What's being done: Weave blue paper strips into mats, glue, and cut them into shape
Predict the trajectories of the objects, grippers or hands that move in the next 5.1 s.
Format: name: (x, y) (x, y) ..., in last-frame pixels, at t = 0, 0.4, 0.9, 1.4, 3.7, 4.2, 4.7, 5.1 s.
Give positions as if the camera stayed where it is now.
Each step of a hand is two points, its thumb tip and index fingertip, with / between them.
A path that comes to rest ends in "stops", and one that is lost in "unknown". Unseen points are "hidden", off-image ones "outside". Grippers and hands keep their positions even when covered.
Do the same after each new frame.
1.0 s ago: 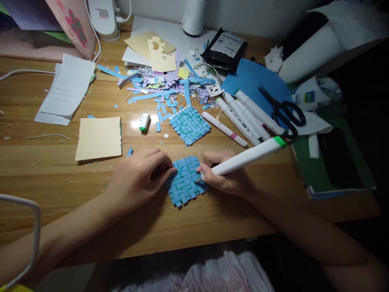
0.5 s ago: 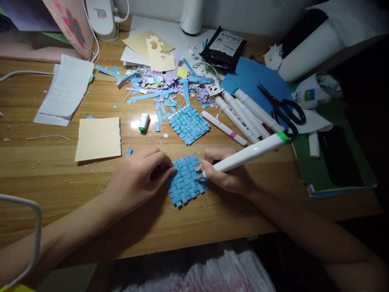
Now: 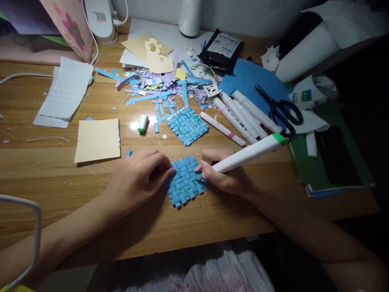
white marker with green ends: (246, 155) (240, 166) (239, 166) (238, 173) (248, 184) (288, 93) (267, 116) (267, 116)
white and green marker cap: (143, 124) (143, 124) (143, 124) (143, 124) (187, 185) (286, 72) (262, 87) (262, 87)
blue woven paper mat: (185, 182) (183, 181) (180, 183) (175, 183) (197, 214) (197, 214) (197, 214) (186, 183)
left hand: (173, 172)/(168, 171) (173, 171)/(168, 171) (172, 171)/(167, 171) (172, 170)/(167, 171) (184, 188)/(183, 180) unknown
right hand: (201, 166)/(214, 174) (200, 178)/(214, 184) (199, 177)/(214, 183) (196, 182)/(209, 191) (214, 178)/(212, 179) (273, 95)/(279, 93) (282, 115)/(285, 113) (278, 120)/(282, 108)

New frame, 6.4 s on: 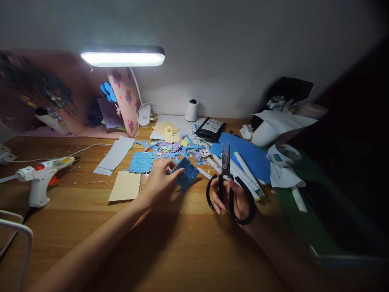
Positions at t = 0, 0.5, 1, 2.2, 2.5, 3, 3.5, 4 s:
blue woven paper mat: (185, 174) (175, 181) (177, 185) (174, 189) (174, 191) (174, 187) (178, 191) (178, 191)
black scissors: (227, 183) (198, 221) (199, 217) (197, 223) (196, 222) (200, 224) (193, 220) (196, 224)
left hand: (183, 169)/(176, 172) (173, 177)/(167, 186) (176, 183)/(171, 192) (180, 193)/(177, 205) (181, 195)/(176, 207) (179, 190)/(176, 197) (178, 192)/(178, 206) (177, 192)/(179, 204)
right hand: (229, 179)/(213, 188) (209, 217)/(190, 236) (206, 214)/(197, 235) (217, 222)/(191, 243) (214, 227)/(197, 246) (215, 235)/(201, 247) (224, 229)/(192, 245) (221, 241)/(199, 249)

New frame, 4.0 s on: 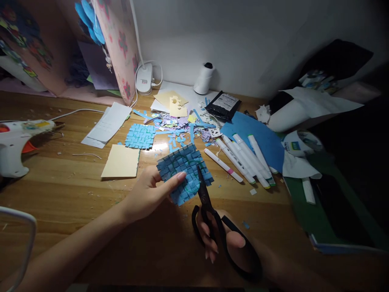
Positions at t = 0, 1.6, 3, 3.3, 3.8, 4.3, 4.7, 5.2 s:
blue woven paper mat: (184, 174) (191, 186) (190, 196) (183, 188) (193, 205) (197, 213) (194, 206) (193, 213)
black scissors: (213, 219) (217, 222) (222, 225) (223, 204) (232, 190) (228, 194) (225, 198) (226, 200)
left hand: (185, 175)/(185, 188) (187, 178)/(173, 195) (188, 181)/(178, 195) (183, 173)/(175, 186) (194, 196)/(187, 207) (198, 205)/(191, 216) (210, 212)/(200, 218) (208, 218)/(200, 219)
right hand: (240, 237)/(204, 235) (251, 229)/(213, 236) (230, 233)/(213, 235) (237, 209)/(214, 217) (208, 203)/(210, 196) (205, 197)/(213, 206) (204, 202)/(209, 210) (203, 204)/(210, 213)

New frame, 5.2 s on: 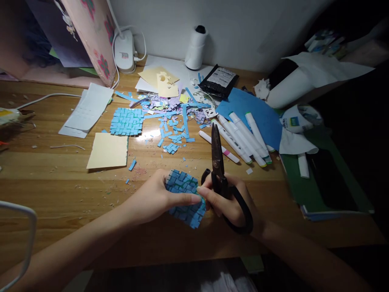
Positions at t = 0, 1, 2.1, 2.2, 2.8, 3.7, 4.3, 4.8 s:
blue woven paper mat: (185, 199) (189, 189) (156, 169) (145, 172) (145, 172) (145, 172) (159, 169) (161, 171)
black scissors: (221, 182) (225, 176) (247, 138) stops
white hot glue gun: (6, 118) (6, 118) (6, 118) (6, 118) (6, 118) (200, 181) (232, 163) (218, 176)
left hand: (203, 202)/(195, 203) (201, 183)/(195, 186) (170, 165)/(163, 150) (146, 143)/(144, 132) outside (180, 191)/(173, 191) (156, 188)/(161, 179) (164, 184)/(156, 184)
right hand: (197, 188)/(205, 196) (200, 183)/(204, 187) (242, 142)/(245, 143) (241, 141)/(247, 147) (241, 142)/(253, 149) (169, 193)/(162, 156) (213, 185)/(206, 171) (211, 191)/(213, 210)

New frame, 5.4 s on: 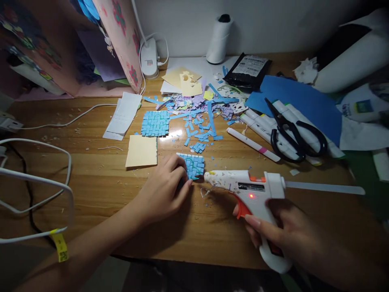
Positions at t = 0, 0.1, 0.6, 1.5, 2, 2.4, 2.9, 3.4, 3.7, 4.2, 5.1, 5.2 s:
white hot glue gun: (254, 197) (254, 198) (250, 191) (245, 192) (245, 190) (243, 191) (246, 191) (253, 187) (256, 181) (263, 173) (271, 185) (272, 187)
left hand: (190, 182)/(188, 185) (190, 182)/(188, 185) (189, 184)/(188, 182) (187, 183)/(189, 183) (188, 182)/(188, 182) (188, 183)/(188, 183) (187, 184)/(189, 183) (188, 180)/(190, 181) (188, 179)/(193, 181) (189, 179)/(192, 180) (205, 180)/(193, 174) (205, 177)/(194, 173)
right hand: (237, 213)/(237, 222) (236, 213)/(237, 221) (233, 208)/(241, 221) (231, 208)/(248, 230) (228, 206)/(251, 236) (224, 207)/(247, 241) (236, 205)/(241, 238) (243, 202)/(241, 226) (247, 194)/(250, 227) (254, 186)/(251, 214) unknown

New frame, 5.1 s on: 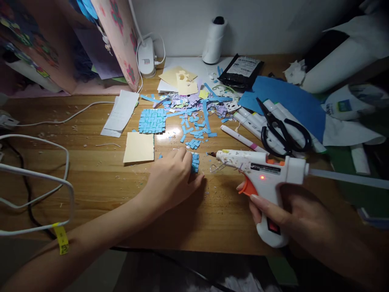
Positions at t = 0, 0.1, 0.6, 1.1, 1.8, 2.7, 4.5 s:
blue woven paper mat: (191, 163) (191, 164) (188, 163) (188, 164) (184, 166) (183, 164) (192, 173)
white hot glue gun: (259, 178) (261, 179) (257, 180) (253, 180) (253, 170) (252, 169) (290, 154)
left hand: (199, 174)/(188, 168) (199, 171)/(188, 167) (192, 166)/(189, 167) (191, 166)/(188, 166) (185, 161)/(186, 161) (183, 179)/(178, 176) (179, 169)/(194, 178)

